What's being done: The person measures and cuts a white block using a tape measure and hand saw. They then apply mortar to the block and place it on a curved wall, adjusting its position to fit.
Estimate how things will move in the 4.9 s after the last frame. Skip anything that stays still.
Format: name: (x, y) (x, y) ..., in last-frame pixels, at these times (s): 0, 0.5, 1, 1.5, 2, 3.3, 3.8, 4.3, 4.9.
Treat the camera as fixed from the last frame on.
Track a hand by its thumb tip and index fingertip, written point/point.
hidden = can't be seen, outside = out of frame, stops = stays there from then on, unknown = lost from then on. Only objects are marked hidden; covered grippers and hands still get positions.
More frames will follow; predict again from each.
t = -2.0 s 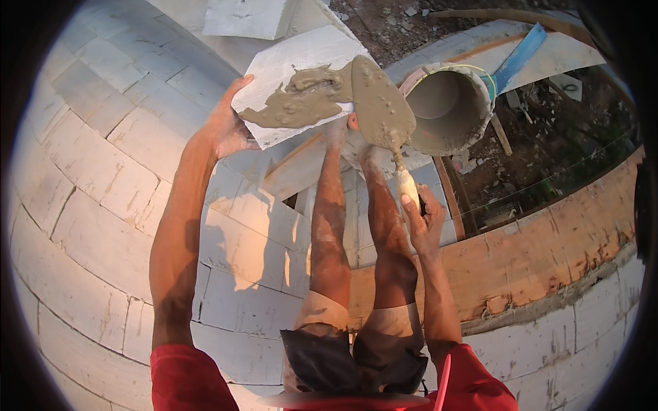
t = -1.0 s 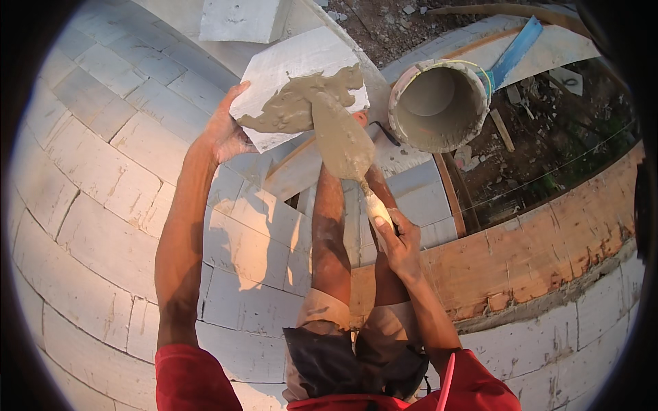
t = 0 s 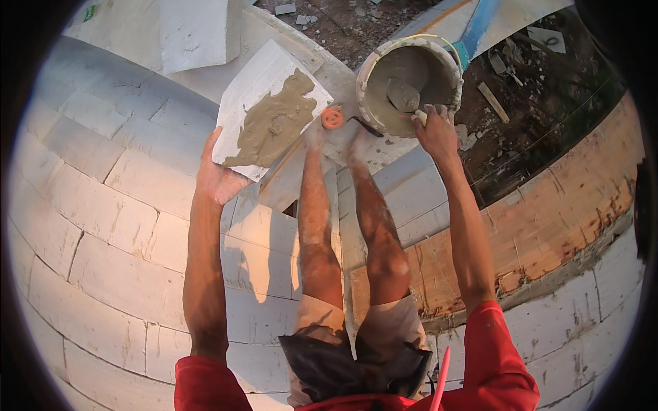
white block with mortared end: (269, 109) (278, 117) (419, 199) (526, 379) outside outside outside outside outside
trowel with pale handle: (409, 103) (423, 110) (423, 110) hidden hidden hidden hidden hidden hidden
left hand: (217, 126)/(250, 122) (236, 142)/(255, 142) (326, 293)/(332, 226) outside/(451, 331) unknown
right hand: (410, 112)/(423, 106) (288, 80)/(292, 85) (481, 232)/(461, 167) outside/(546, 385) outside outside outside outside outside

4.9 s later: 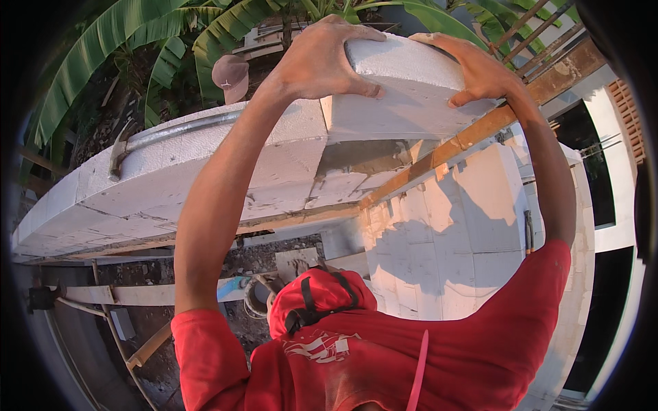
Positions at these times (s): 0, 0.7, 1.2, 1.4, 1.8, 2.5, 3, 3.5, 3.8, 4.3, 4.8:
white block with mortared end: (391, 90) (396, 95) (392, 90) (391, 91) (393, 90) (388, 74) (401, 46) (200, 145) (200, 356) (282, 367) (310, 363)
left hand: (371, 91)/(375, 38) (361, 97)/(368, 44) (371, 99)/(372, 42) (370, 101)/(370, 42) (362, 91)/(370, 40) (353, 79)/(368, 35) (361, 50)/(381, 3) unknown
right hand: (456, 102)/(432, 38) (450, 100)/(426, 39) (447, 110)/(427, 43) (444, 112)/(424, 44) (444, 105)/(425, 42) (438, 94)/(426, 35) (452, 73)/(447, 20) unknown

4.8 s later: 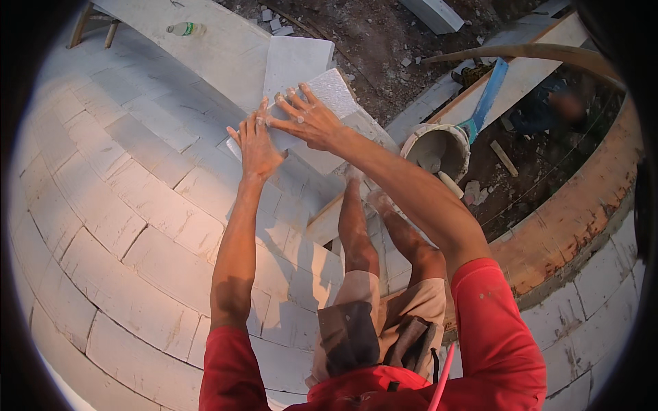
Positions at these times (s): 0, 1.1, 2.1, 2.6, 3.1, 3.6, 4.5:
white block with mortared end: (298, 125) (283, 89) stops
left hand: (285, 151)/(264, 101) (300, 282)/(293, 262) outside outside outside outside/(306, 402) outside/(499, 366)
right hand: (304, 130)/(266, 121) (411, 327)/(412, 324) outside outside outside outside unknown

